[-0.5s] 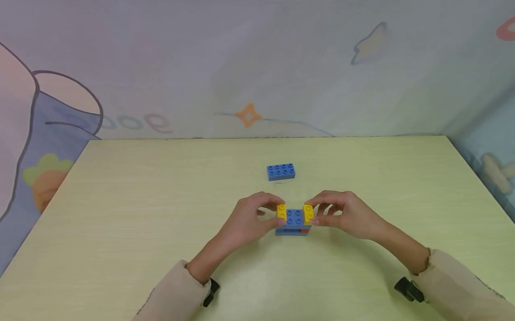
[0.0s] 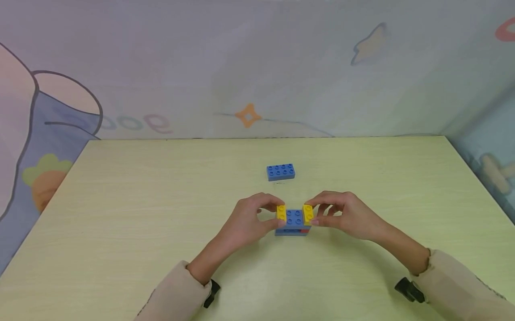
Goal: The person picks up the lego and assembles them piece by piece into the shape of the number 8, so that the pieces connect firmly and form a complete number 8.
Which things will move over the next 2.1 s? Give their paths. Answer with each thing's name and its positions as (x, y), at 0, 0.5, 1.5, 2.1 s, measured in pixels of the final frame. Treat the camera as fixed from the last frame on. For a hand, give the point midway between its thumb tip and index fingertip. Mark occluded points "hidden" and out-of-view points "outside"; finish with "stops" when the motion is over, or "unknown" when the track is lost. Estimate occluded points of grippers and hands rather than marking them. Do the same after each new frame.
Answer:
right hand: (303, 211) (304, 211) (302, 188) unknown

